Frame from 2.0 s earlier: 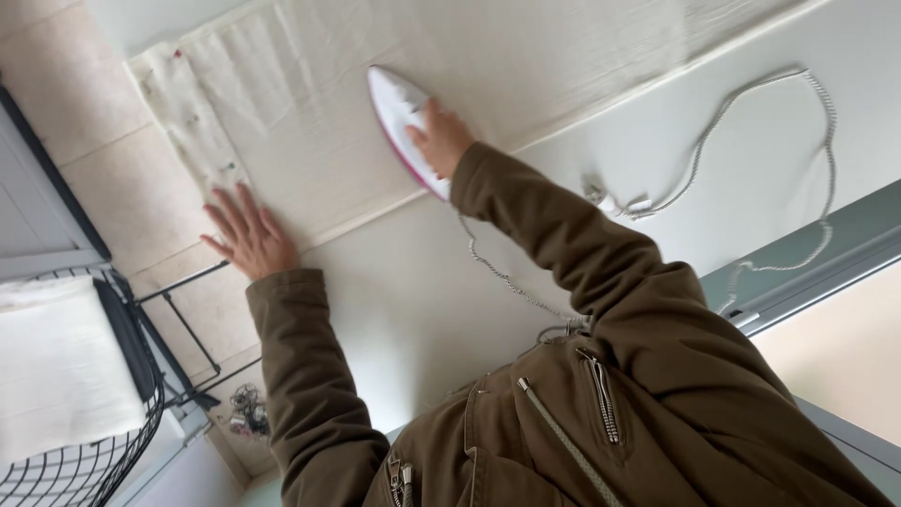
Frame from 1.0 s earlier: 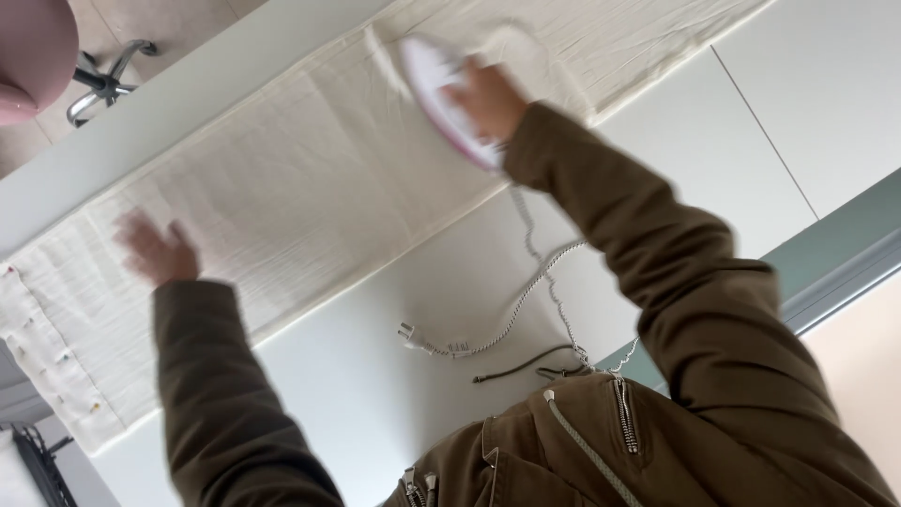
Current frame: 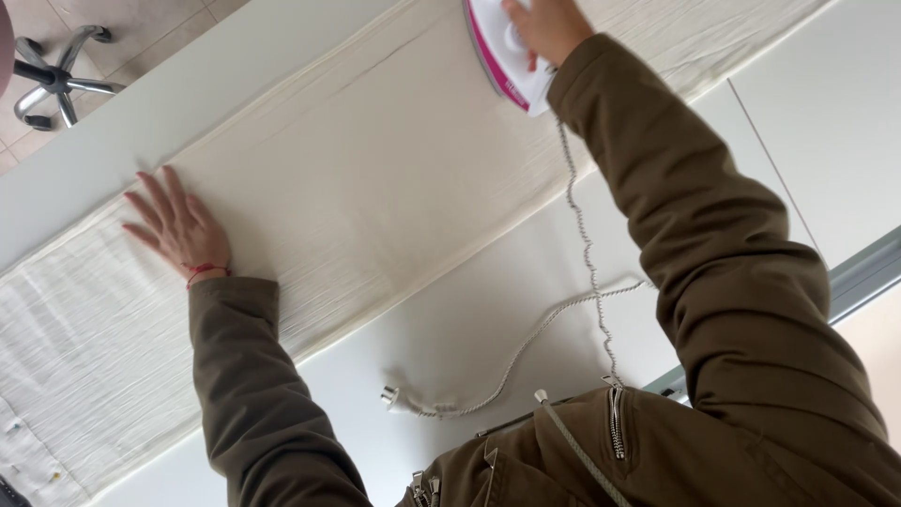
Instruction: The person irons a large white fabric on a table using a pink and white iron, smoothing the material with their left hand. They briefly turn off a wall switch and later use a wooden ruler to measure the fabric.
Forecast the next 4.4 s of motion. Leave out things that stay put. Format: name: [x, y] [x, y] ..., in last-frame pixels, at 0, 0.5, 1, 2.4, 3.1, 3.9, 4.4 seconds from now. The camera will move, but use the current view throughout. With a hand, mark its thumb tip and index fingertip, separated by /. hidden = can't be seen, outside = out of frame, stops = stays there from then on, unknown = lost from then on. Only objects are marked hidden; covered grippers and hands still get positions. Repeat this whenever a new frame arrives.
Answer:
pink and white iron: [510, 45] [578, 32] [407, 202] [471, 88] outside [471, 109] [525, 93]
left hand: [190, 197]/[165, 166] [197, 220]/[169, 198] [324, 251]/[295, 231] [323, 163]/[304, 144] [290, 130]/[265, 104] [359, 189]/[338, 163] [381, 193]/[359, 171]
right hand: [509, 9]/outside [553, 10]/[557, 17] [387, 213]/[403, 190] [450, 82]/[464, 58] outside [441, 115]/[456, 89] [500, 91]/[516, 81]

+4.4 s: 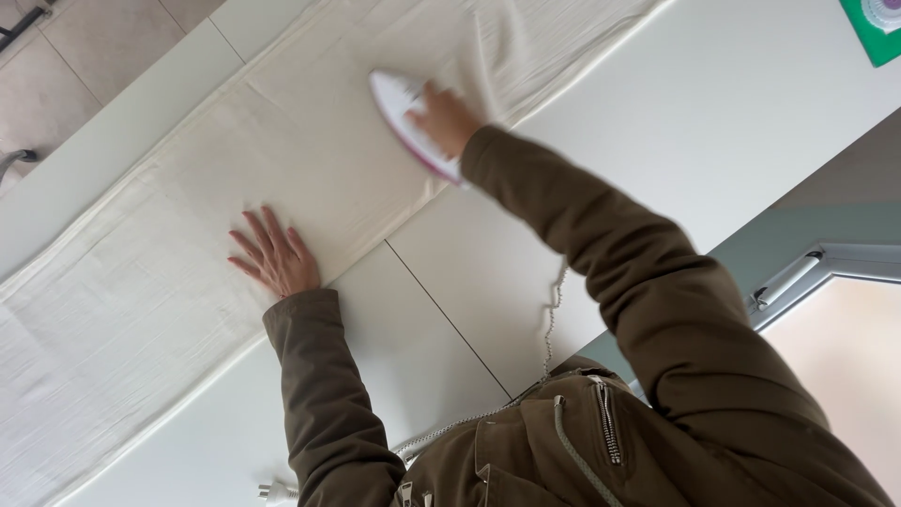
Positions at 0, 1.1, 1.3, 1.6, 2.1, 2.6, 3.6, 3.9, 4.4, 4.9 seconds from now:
pink and white iron: [417, 124] [388, 342] [395, 367] [381, 385] [328, 450] [347, 465] stops
left hand: [289, 229]/[262, 207] [271, 318]/[233, 301] [267, 311]/[232, 293] [269, 305]/[240, 286] [271, 324]/[238, 309] [247, 322]/[224, 304] [187, 260]/[152, 242] [173, 252]/[146, 230] [321, 280]/[303, 246] [257, 292]/[234, 265]
right hand: [407, 113]/[426, 98] [445, 306]/[445, 279] [444, 321]/[445, 299] [438, 345]/[428, 322] [427, 380]/[403, 360] [657, 81]/[675, 24] outside outside [346, 216]/[297, 176] [382, 272]/[341, 249]

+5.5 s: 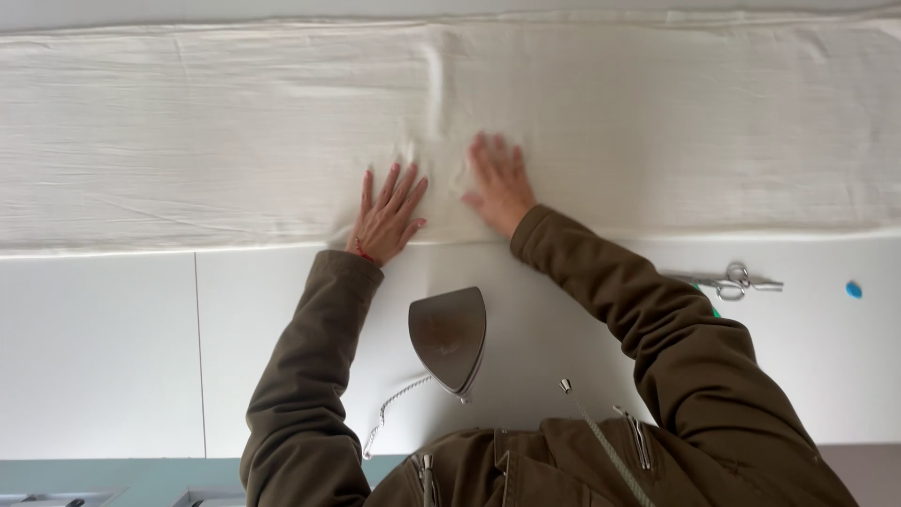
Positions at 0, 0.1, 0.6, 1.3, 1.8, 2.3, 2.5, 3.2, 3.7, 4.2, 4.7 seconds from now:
pink and white iron: [449, 338] [449, 338] [474, 289] [414, 156] [527, 133] [491, 190] [476, 195] [442, 140] [451, 133] [469, 70] [478, 111]
left hand: [420, 219]/[419, 177] [409, 219]/[412, 180] [416, 203]/[425, 170] [344, 170]/[328, 141] [346, 176]/[335, 145] [389, 210]/[387, 181] [376, 202]/[355, 171] [372, 203]/[336, 182] [373, 183]/[340, 157] [375, 157]/[345, 130] [369, 127]/[358, 95]
right hand: [462, 212]/[461, 161] [501, 202]/[505, 177] [467, 353]/[464, 326] [393, 151]/[410, 166] [524, 106]/[527, 129] [458, 192]/[480, 202] [448, 202]/[477, 206] [417, 141]/[437, 150] [429, 120]/[451, 143] [455, 40]/[473, 74] [448, 93]/[478, 116]

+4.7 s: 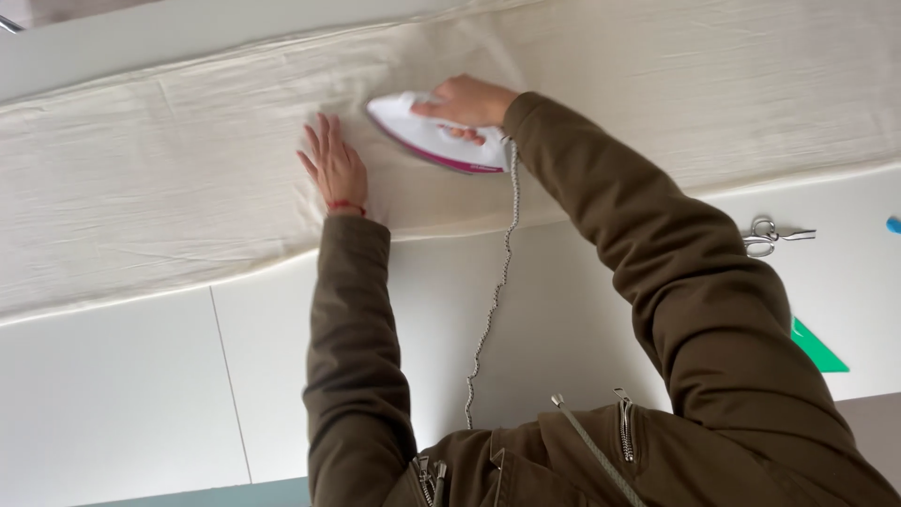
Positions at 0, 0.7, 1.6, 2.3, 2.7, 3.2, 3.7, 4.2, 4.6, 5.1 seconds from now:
pink and white iron: [438, 134] [431, 80] [403, 169] [497, 127] [562, 68] [508, 126] [502, 126] [479, 184] [468, 157] [474, 166]
left hand: [344, 148]/[327, 118] [337, 150]/[305, 119] [305, 196]/[275, 175] [389, 189]/[360, 164] [389, 188]/[362, 163] [432, 212]/[420, 182] [404, 203]/[375, 181] [401, 198]/[379, 168] [404, 199]/[371, 173] [399, 198]/[365, 174]
right hand: [414, 107]/[450, 124] [409, 38]/[439, 72] [384, 151]/[405, 164] [490, 95]/[497, 110] [576, 9]/[575, 39] [505, 96]/[516, 120] [492, 90]/[505, 112] [468, 155]/[483, 168] [450, 128]/[472, 150] [462, 141]/[481, 157]

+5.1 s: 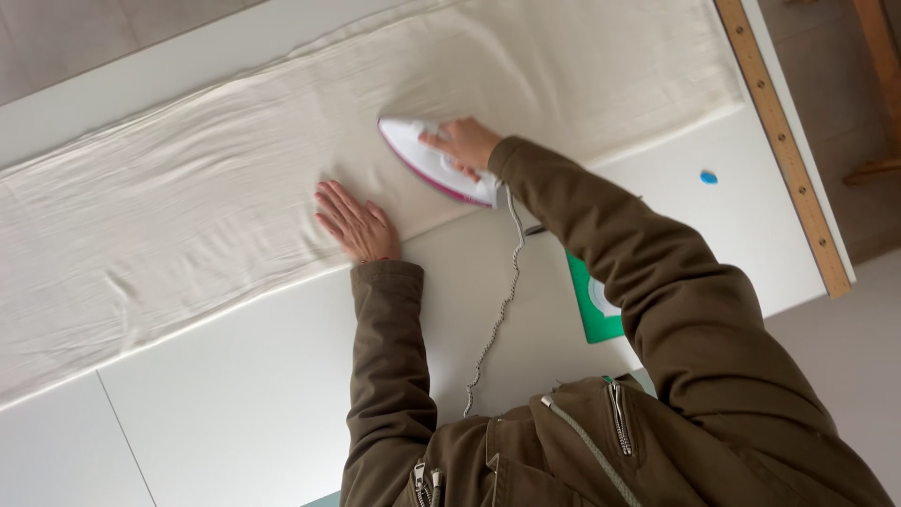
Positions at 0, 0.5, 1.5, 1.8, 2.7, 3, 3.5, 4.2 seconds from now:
pink and white iron: [439, 162] [540, 53] [550, 48] [426, 97] [577, 25] [537, 75] [332, 232] [345, 356]
left hand: [367, 205]/[329, 184] [333, 195]/[295, 178] [393, 155]/[362, 134] [341, 111]/[326, 86] [309, 104]/[282, 76] [391, 146]/[363, 114] [565, 390]/[555, 379] [386, 481]/[415, 473]
right hand: [423, 138]/[444, 153] [538, 13]/[541, 48] [537, 11]/[543, 39] [403, 67]/[424, 95] outside/[578, 17] [545, 63]/[528, 86] [432, 166]/[395, 182] [389, 365]/[375, 357]

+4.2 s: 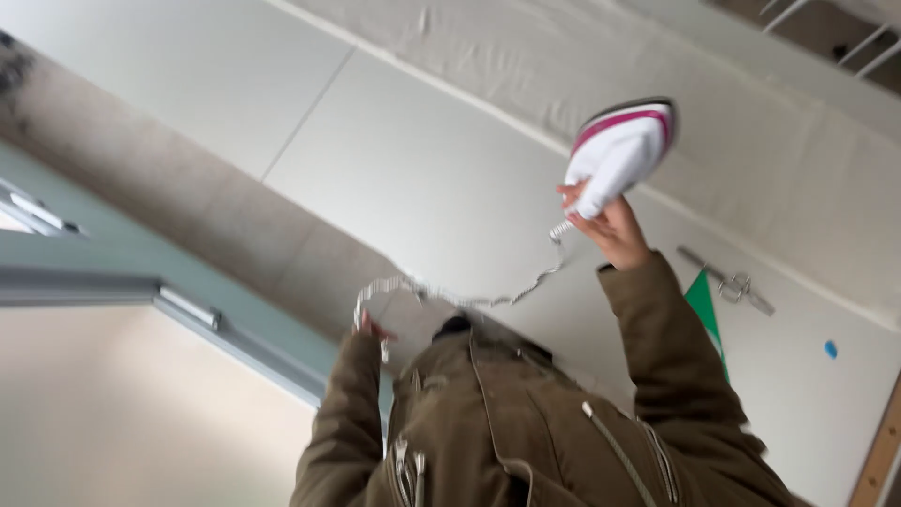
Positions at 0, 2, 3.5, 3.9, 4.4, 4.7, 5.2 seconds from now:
pink and white iron: [619, 155] [578, 156] stops
long wooden ruler: [886, 451] [886, 451] [809, 361] [856, 351] outside [872, 308] [838, 300]
left hand: [361, 293]/[378, 313] outside [417, 224]/[422, 216] [659, 314]/[686, 297] [665, 292]/[693, 295] [725, 287]/[762, 255] [758, 255]/[768, 220]
right hand: [569, 211]/[576, 193] [521, 370]/[525, 361] [708, 393]/[736, 407] [705, 405]/[730, 415] [713, 405]/[711, 419] [674, 401]/[674, 407] [643, 393]/[651, 394]

